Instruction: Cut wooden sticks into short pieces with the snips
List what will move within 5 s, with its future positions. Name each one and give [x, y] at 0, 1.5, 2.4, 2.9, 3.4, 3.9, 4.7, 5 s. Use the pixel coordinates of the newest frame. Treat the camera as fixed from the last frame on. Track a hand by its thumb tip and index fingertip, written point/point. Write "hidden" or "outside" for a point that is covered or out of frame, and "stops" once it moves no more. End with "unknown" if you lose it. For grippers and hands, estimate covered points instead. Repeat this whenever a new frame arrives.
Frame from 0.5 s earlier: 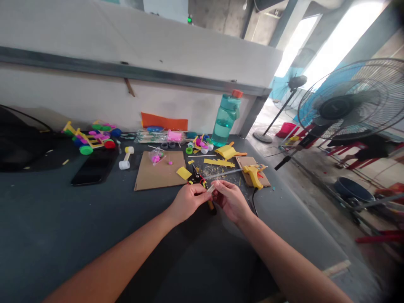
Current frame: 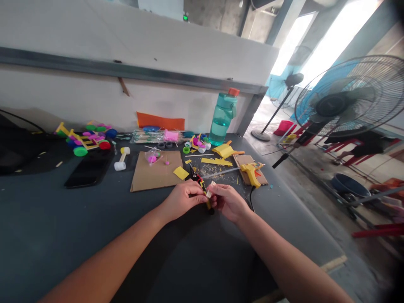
short wooden stick piece with pink parts: [211, 189] [210, 190] [211, 189] [211, 187] [210, 193] [210, 198] [209, 193] [208, 193]
left hand: [209, 199]/[207, 201] [207, 203]/[204, 201] [209, 202]/[207, 203] [212, 198]/[212, 202] [210, 204]/[209, 210] [208, 209]/[206, 216] [208, 203]/[207, 210] [209, 202]/[208, 209]
right hand: [209, 187]/[210, 191] [206, 190]/[210, 195] [207, 190]/[211, 198] [209, 188]/[208, 191] [213, 190]/[207, 188] [211, 197]/[208, 194] [210, 191]/[206, 190] [210, 190]/[206, 189]

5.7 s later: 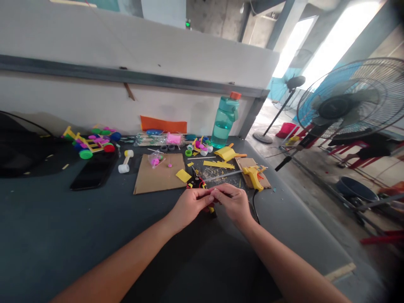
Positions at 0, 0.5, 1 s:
short wooden stick piece with pink parts: [211, 193] [202, 183] [165, 165]
left hand: [216, 196]/[220, 194] [201, 185]/[202, 193] [169, 166]/[172, 169]
right hand: [213, 191]/[209, 191] [210, 186]/[204, 185] [182, 209]/[204, 183]

